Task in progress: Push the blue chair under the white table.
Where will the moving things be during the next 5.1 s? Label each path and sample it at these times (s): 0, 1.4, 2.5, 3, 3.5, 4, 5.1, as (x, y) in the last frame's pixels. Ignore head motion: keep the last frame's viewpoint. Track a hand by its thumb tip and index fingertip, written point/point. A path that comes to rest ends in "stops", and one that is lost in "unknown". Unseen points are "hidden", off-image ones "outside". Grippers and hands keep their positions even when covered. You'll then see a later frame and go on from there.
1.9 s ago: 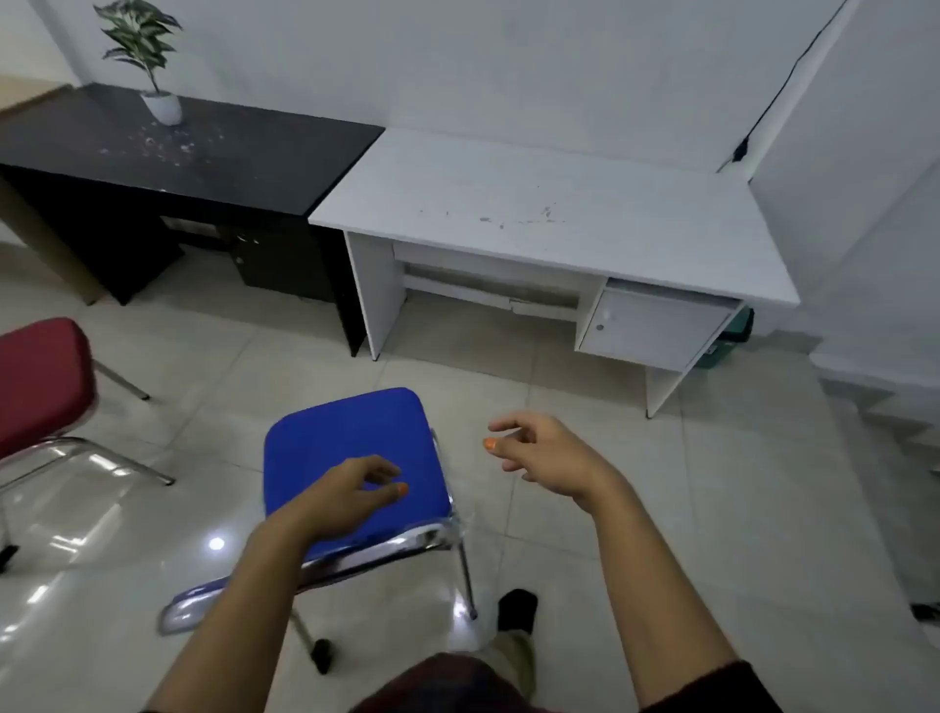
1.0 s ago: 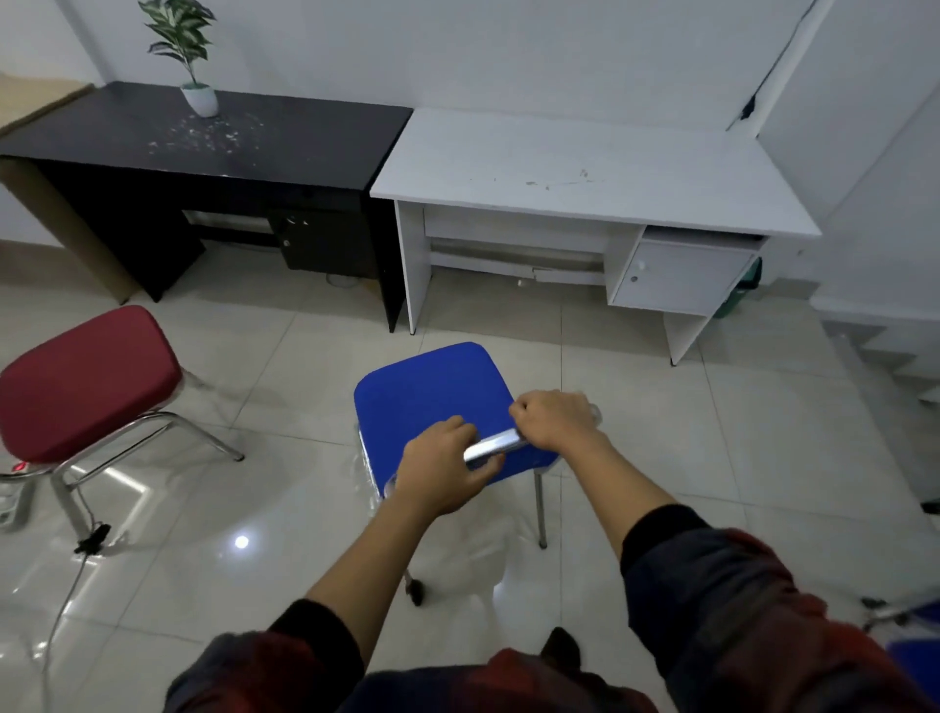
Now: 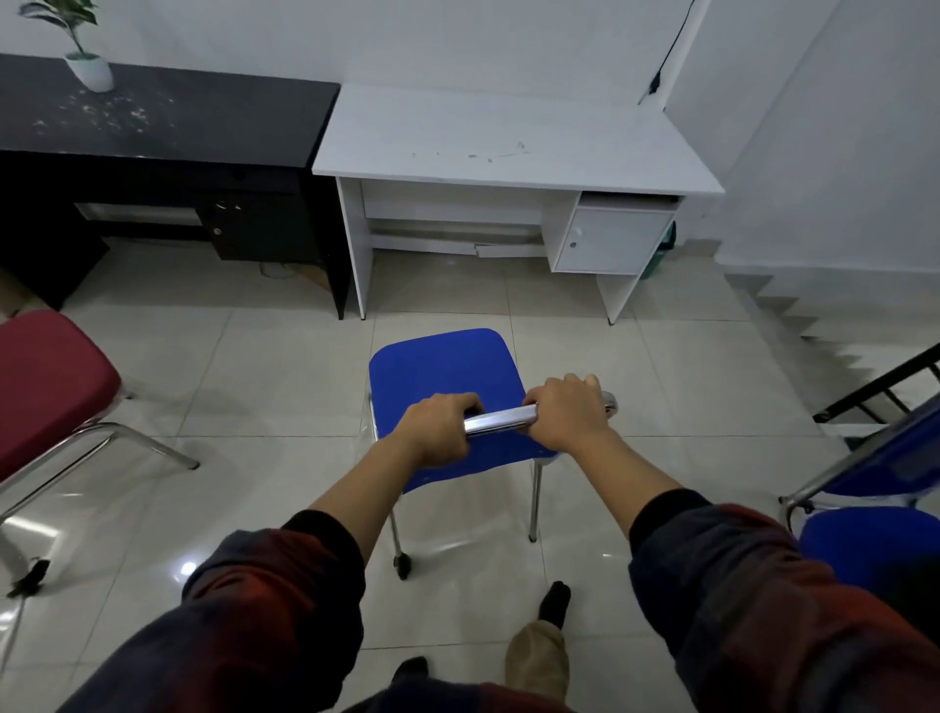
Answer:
blue padded chair with chrome frame: (452, 388) (440, 344) (481, 327) (511, 293) (513, 278) (484, 250) (457, 222)
left hand: (465, 442)/(483, 415) (391, 361)/(410, 352) (468, 358)/(454, 350) (484, 316)/(488, 310) (476, 295)/(479, 291) (451, 268)/(452, 262) (422, 233)/(424, 231)
right hand: (522, 417)/(525, 406) (483, 372)/(493, 363) (532, 359)/(532, 353) (558, 315)/(552, 308) (543, 298)/(539, 291) (514, 274)/(513, 266) (479, 243)/(479, 238)

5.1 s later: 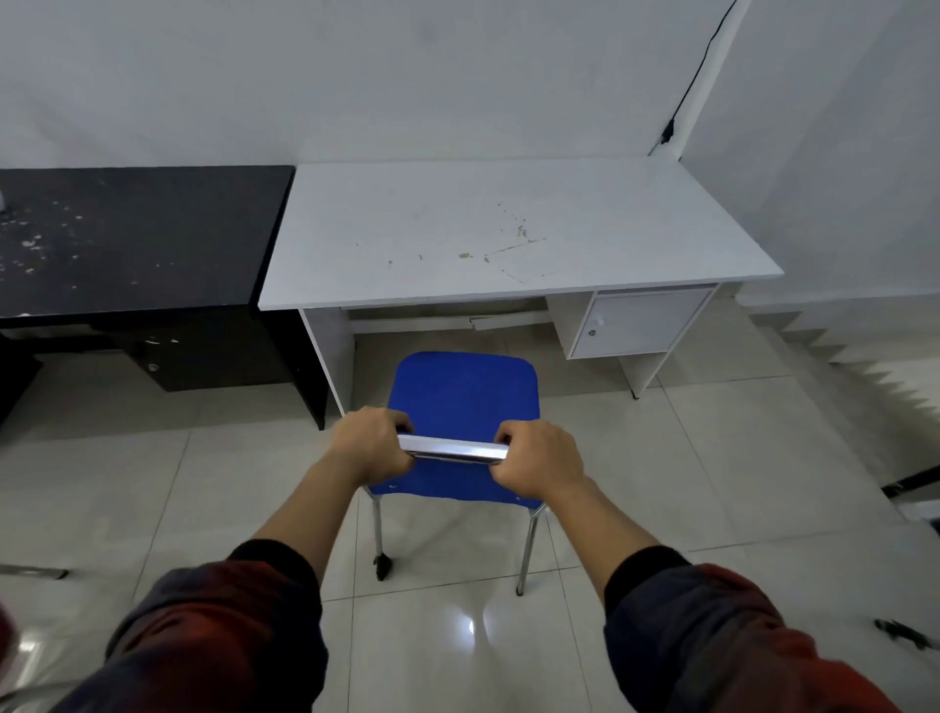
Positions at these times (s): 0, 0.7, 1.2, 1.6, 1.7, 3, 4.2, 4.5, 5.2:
blue padded chair with chrome frame: (461, 418) (461, 382) (464, 363) (483, 338) (490, 335) (491, 337) (476, 328) (473, 311) (449, 312)
left hand: (411, 451)/(414, 438) (425, 409)/(426, 398) (435, 388)/(436, 377) (446, 366)/(446, 357) (448, 366)/(450, 359) (442, 362)/(455, 354) (454, 349)/(458, 339) (451, 327)/(456, 317) (411, 325)/(414, 320)
right hand: (498, 462)/(497, 445) (497, 417)/(506, 404) (506, 394)/(511, 383) (514, 368)/(520, 358) (522, 366)/(526, 356) (524, 371)/(517, 358) (528, 350)/(522, 343) (523, 328)/(519, 322) (485, 334)/(477, 325)

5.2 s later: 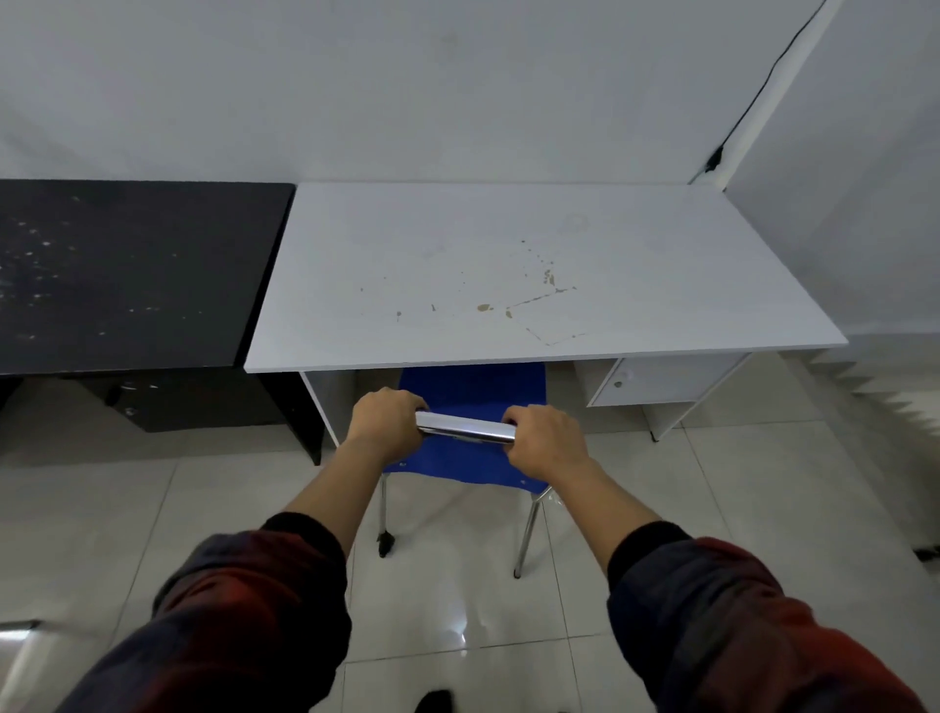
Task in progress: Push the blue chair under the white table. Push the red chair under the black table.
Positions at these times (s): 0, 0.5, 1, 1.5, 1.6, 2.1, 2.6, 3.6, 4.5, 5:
blue padded chair with chrome frame: (470, 407) (476, 401) (468, 396) (455, 400) (456, 400) (461, 401) (462, 394) (455, 413) (457, 392) (457, 392)
left hand: (423, 424)/(427, 414) (453, 421)/(454, 414) (474, 405)/(470, 396) (473, 415)/(467, 407) (472, 412)/(468, 405) (472, 419)/(458, 384) (448, 414)/(453, 402) (472, 459)/(443, 391) (495, 633)/(471, 587) outside
right hand: (512, 439)/(502, 425) (535, 428)/(525, 418) (561, 409)/(540, 399) (558, 412)/(542, 407) (554, 411)/(537, 404) (541, 409)/(530, 380) (535, 409)/(532, 398) (540, 457)/(550, 384) (512, 563)/(501, 522) outside

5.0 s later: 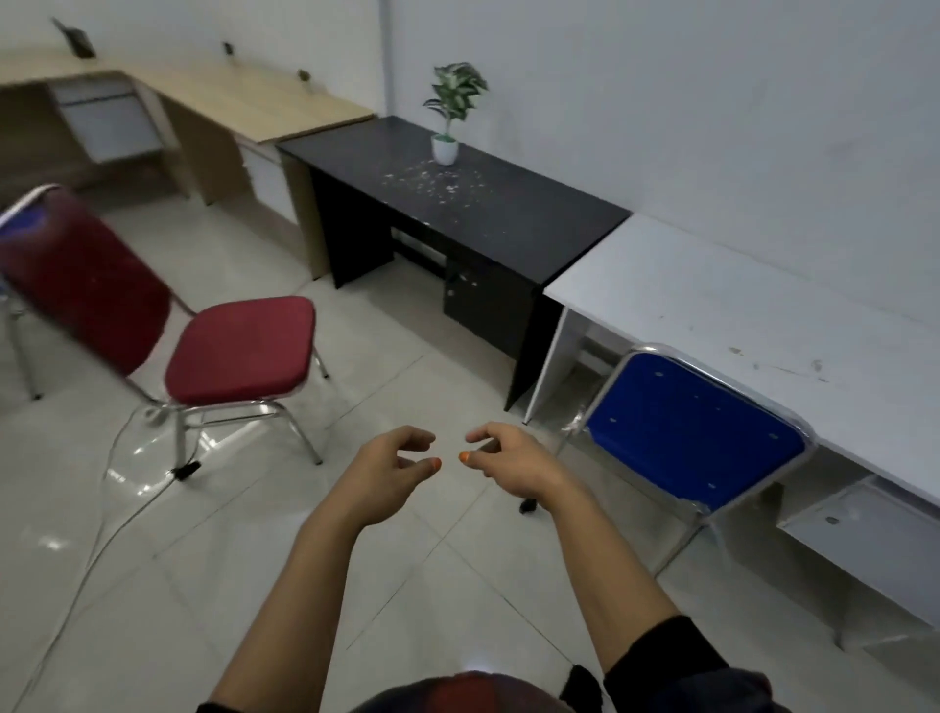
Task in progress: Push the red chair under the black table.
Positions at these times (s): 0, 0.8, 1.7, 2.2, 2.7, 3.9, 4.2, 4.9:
red padded chair with chrome frame: (228, 348) (228, 348) (228, 348) (228, 348) (228, 348) (235, 342) (236, 339) (260, 319)
left hand: (436, 456)/(434, 433) (103, 472)/(99, 450) outside outside outside outside outside/(26, 183) (37, 213)/(63, 205)
right hand: (460, 451)/(464, 435) (127, 467)/(135, 456) outside outside outside outside/(12, 224) outside/(10, 242) (23, 236)/(45, 227)

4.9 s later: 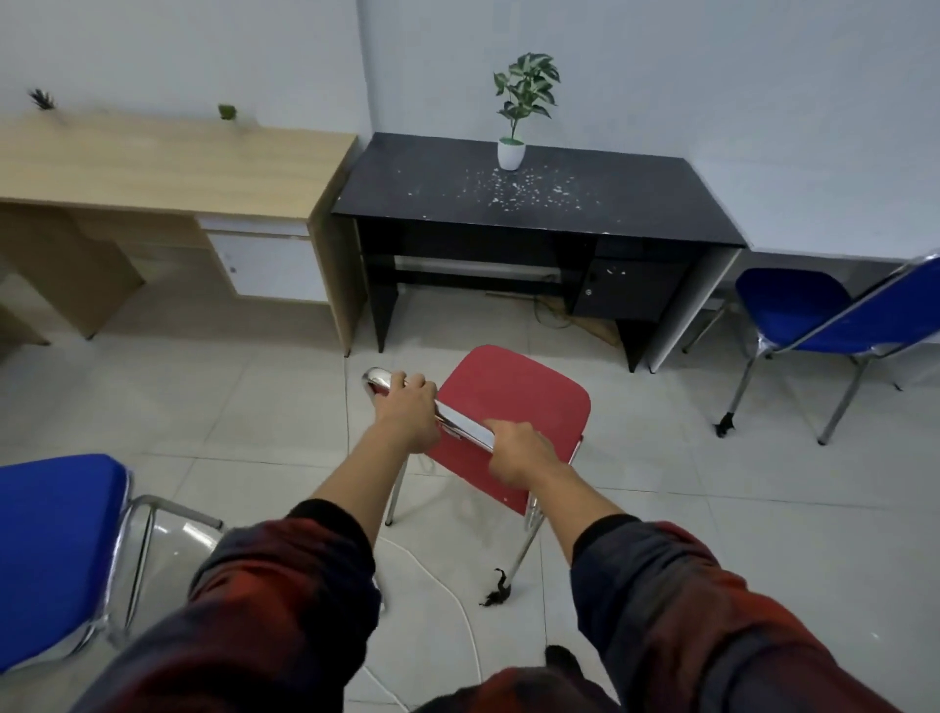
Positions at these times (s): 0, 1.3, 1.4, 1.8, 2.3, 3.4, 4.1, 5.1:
red padded chair with chrome frame: (499, 412) (529, 390) (531, 392) (523, 389) (497, 371) (484, 362) (485, 354) (502, 342)
left hand: (433, 425)/(431, 397) (523, 397)/(520, 393) (531, 404)/(524, 398) (507, 389)/(513, 384) (447, 352)/(451, 343) (447, 348)/(444, 346) (461, 326)/(465, 323) (515, 318)/(520, 315)
right hand: (498, 458)/(474, 434) (628, 419)/(596, 399) (632, 423)/(598, 403) (607, 408)/(577, 389) (524, 378)/(507, 365) (539, 365)/(531, 359) (524, 333)/(515, 328) (579, 319)/(568, 313)

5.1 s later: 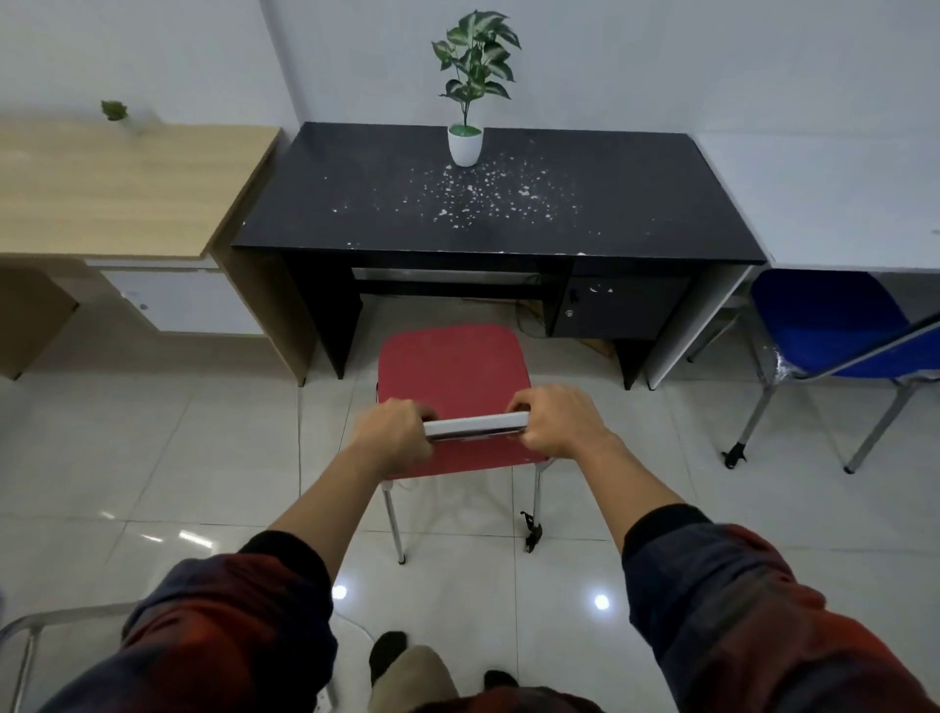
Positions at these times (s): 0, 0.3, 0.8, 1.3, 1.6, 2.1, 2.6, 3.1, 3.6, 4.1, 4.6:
red padded chair with chrome frame: (457, 394) (445, 381) (405, 348) (377, 352) (375, 348) (408, 323) (406, 295) (409, 299) (422, 278) (435, 270) (415, 250)
left hand: (428, 435)/(439, 422) (406, 415)/(415, 406) (365, 382)/(383, 369) (340, 391)/(351, 378) (339, 386)/(352, 369) (393, 360)/(411, 352) (355, 323)/(360, 317) (357, 330)/(356, 327) (395, 305)/(397, 303) (389, 292)/(391, 286) (373, 270)/(380, 265)
right hand: (520, 429)/(507, 417) (489, 414)/(483, 403) (455, 387)/(445, 374) (419, 398)/(420, 385) (410, 391)/(416, 383) (477, 364)/(476, 356) (426, 331)/(431, 324) (426, 333)/(433, 329) (461, 304)/(463, 299) (452, 296)/(455, 290) (438, 272)/(442, 270)

